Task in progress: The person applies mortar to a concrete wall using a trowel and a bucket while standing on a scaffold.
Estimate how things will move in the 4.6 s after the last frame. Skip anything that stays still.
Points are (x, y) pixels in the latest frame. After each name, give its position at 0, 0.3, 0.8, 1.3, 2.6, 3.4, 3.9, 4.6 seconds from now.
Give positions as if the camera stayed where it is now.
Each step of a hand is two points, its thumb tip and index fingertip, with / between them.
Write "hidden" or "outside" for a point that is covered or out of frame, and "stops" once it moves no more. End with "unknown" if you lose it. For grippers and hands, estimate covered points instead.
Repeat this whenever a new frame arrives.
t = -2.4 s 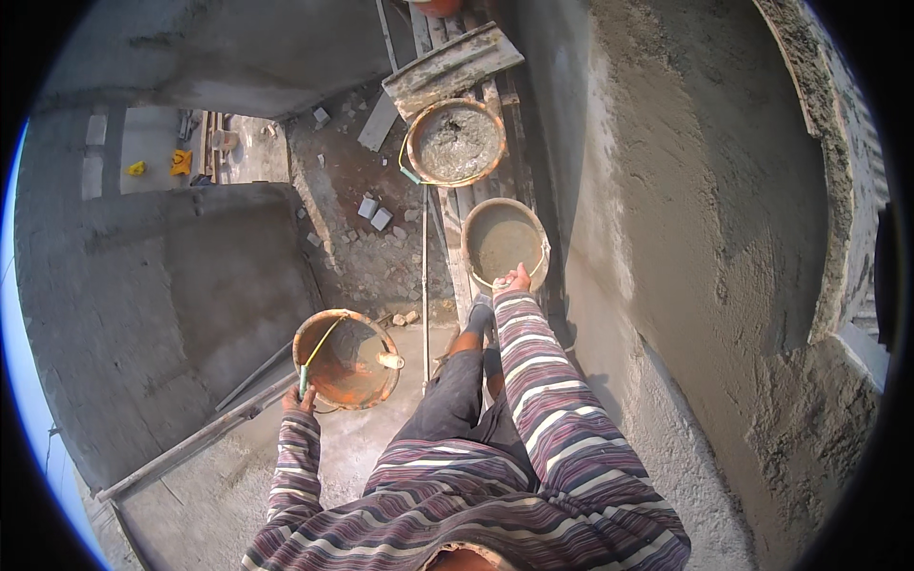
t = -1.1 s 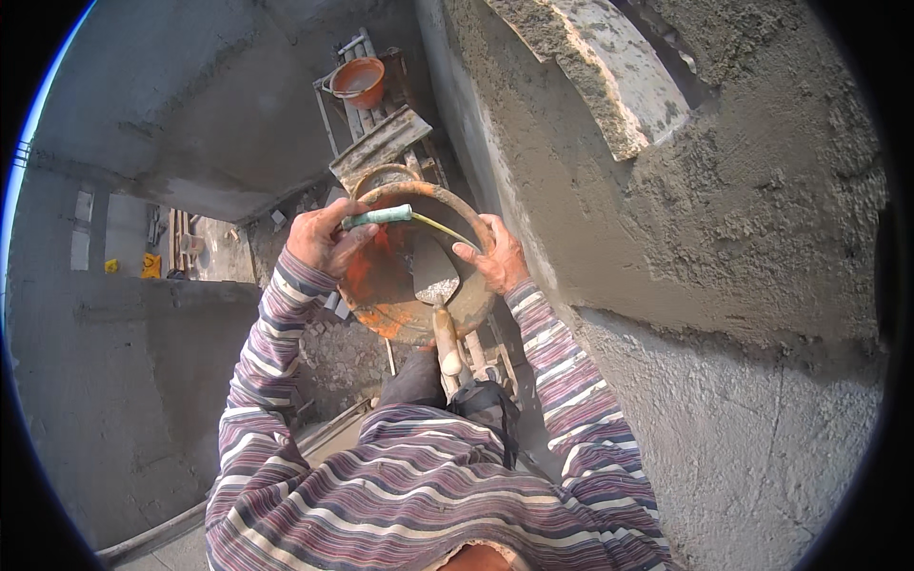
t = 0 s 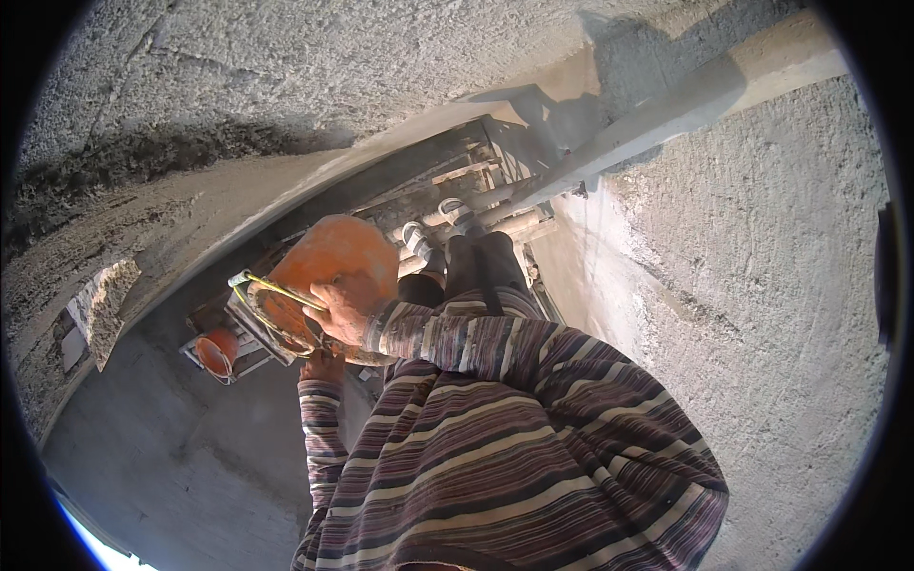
mortar-stained orange bucket with yellow handle: (328, 283) (306, 254) (356, 247) (350, 289) (337, 276) (489, 174) (409, 250) (363, 305)
steel trowel with wooden handle: (311, 331) (331, 303) (407, 224) (416, 223) (399, 251) (341, 57) (375, 203) (370, 233)
left hand: (341, 361)/(333, 357) (341, 347)/(331, 341) (396, 275)/(378, 258) (408, 301)/(393, 301) (421, 368)/(422, 333) (432, 139)/(372, 141) (408, 272)/(381, 260) (404, 307)/(389, 294)
right hand: (312, 311)/(324, 302) (327, 294)/(341, 280) (402, 182)/(401, 171) (354, 226)/(359, 215) (342, 202)/(309, 179) (545, 125)/(517, 86) (436, 195)/(446, 183) (366, 253)/(381, 228)

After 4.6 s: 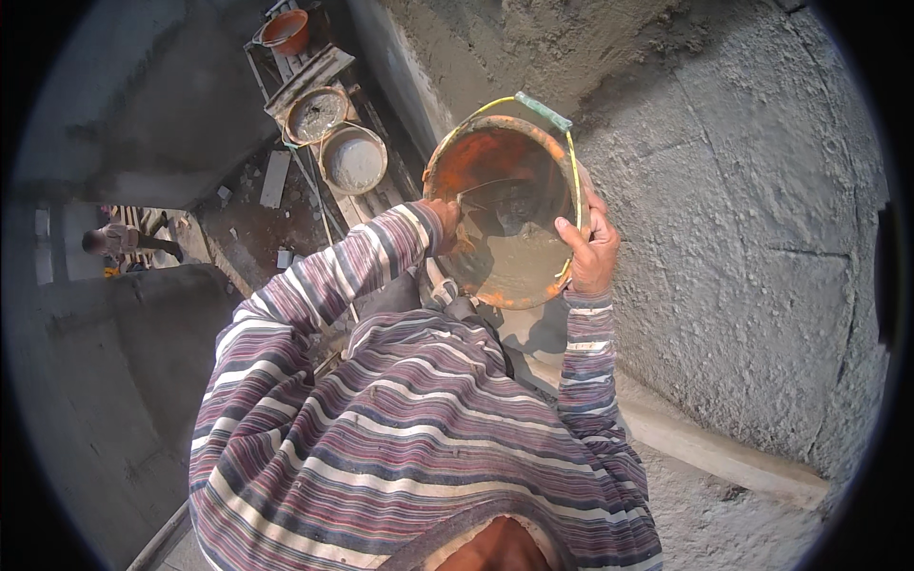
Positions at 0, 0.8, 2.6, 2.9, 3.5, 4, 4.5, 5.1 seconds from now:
mortar-stained orange bucket with yellow handle: (504, 213) (520, 212) (534, 224) (514, 214) (488, 230) (527, 221) (564, 285) (548, 277)
steel trowel with wooden handle: (468, 203) (500, 253) (506, 211) (492, 191) (466, 229) (500, 258) (331, 136) (514, 248)
left hand: (443, 237)/(446, 223) (477, 282)/(496, 279) (479, 247)/(477, 229) (469, 248)/(464, 229) (454, 247)/(444, 246) (471, 287)/(498, 285) (420, 145)/(384, 133) (467, 284)/(486, 253)
right hand: (560, 224)/(574, 235) (593, 234)/(596, 213) (592, 239)/(597, 252) (580, 226)/(584, 235) (549, 232)/(580, 246) (602, 247)/(614, 220) (616, 308)/(633, 286) (599, 305)/(613, 283)

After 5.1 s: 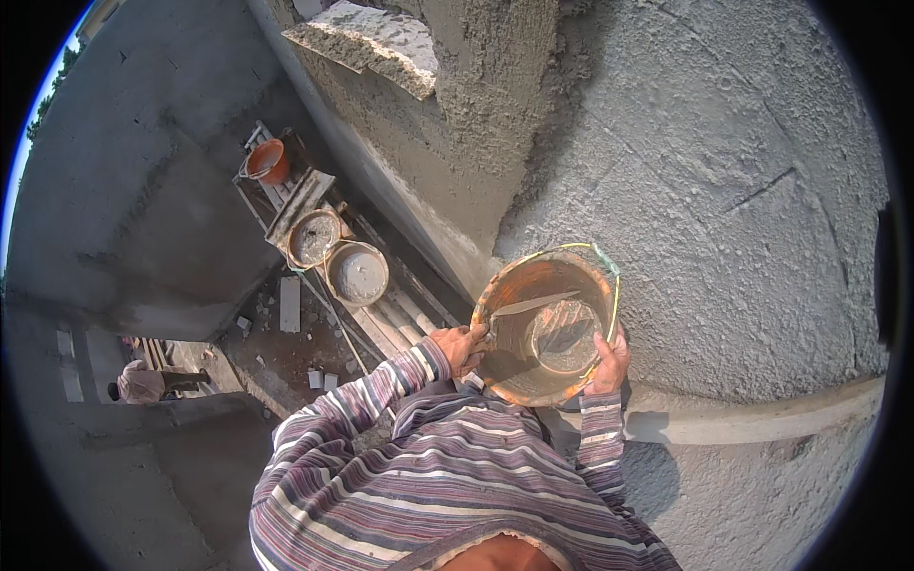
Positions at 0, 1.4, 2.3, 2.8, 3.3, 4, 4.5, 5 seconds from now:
mortar-stained orange bucket with yellow handle: (544, 327) (482, 288) (491, 271) (568, 321) (568, 343) (493, 321) (485, 316) (436, 288)
steel trowel with wooden handle: (507, 313) (475, 298) (522, 314) (365, 220) (636, 298) (496, 355) (471, 341) (417, 297)
left hand: (476, 356)/(484, 325) (454, 341)/(452, 322) (491, 338)/(514, 338) (414, 250)/(394, 236) (573, 329)/(569, 289) (478, 367)/(480, 353) (456, 350)/(457, 334) (392, 321)/(394, 303)
right hand: (596, 335)/(604, 310) (532, 266)/(559, 276) (555, 245)/(555, 230) (626, 315)/(630, 292) (619, 349)/(624, 333) (539, 340)/(545, 329) (529, 342)/(531, 325) (474, 314)/(483, 297)

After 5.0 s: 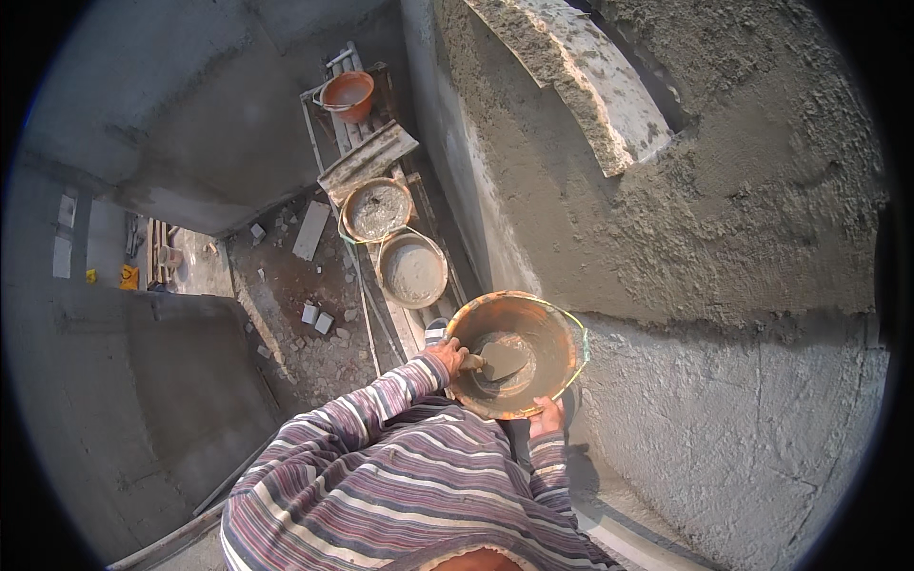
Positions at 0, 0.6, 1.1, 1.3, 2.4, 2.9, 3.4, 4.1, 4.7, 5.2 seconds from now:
mortar-stained orange bucket with yellow handle: (510, 354) (527, 365) (538, 367) (545, 367) (560, 395) (546, 394) (547, 387) (529, 371) (502, 337) (523, 325)
steel trowel with wooden handle: (490, 361) (506, 370) (534, 353) stops
left hand: (456, 377)/(463, 355) (478, 382)/(479, 361) (452, 383)/(446, 359) (412, 388)/(401, 369) (306, 319)/(298, 313) (347, 302)/(343, 293) (327, 313)/(322, 304) (278, 207)/(275, 196) (289, 145)/(289, 141) (277, 183)/(277, 179)
right hand: (538, 402)/(549, 383) (554, 413)/(561, 394) (563, 412)/(567, 396) (568, 411)/(570, 396) (557, 429)/(554, 428) (542, 433)/(538, 432) (541, 426)/(540, 423) (513, 408)/(512, 405) (485, 365)/(483, 366) (504, 362)/(507, 362)

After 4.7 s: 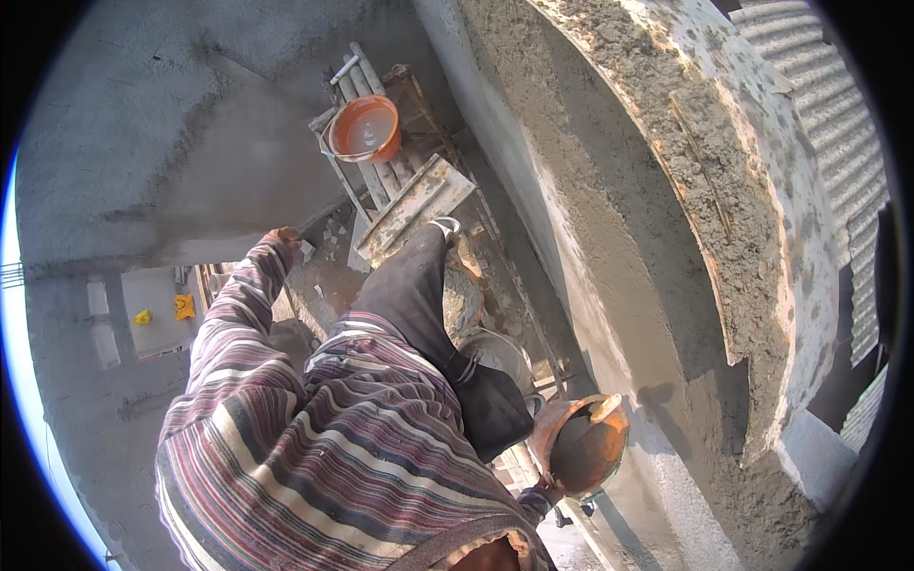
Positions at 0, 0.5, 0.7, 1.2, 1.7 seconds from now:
mortar-stained orange bucket with yellow handle: (580, 444) (602, 436) (588, 410) (561, 333) (550, 338)
left hand: (291, 255)/(290, 243) (293, 325)/(291, 311) (315, 296)/(314, 288) (404, 221)/(393, 203) (397, 214)/(395, 203)
right hand: (561, 478)/(559, 474) (580, 481)/(583, 473) (575, 459)/(582, 449) (561, 376)/(567, 368) (546, 379)/(555, 375)

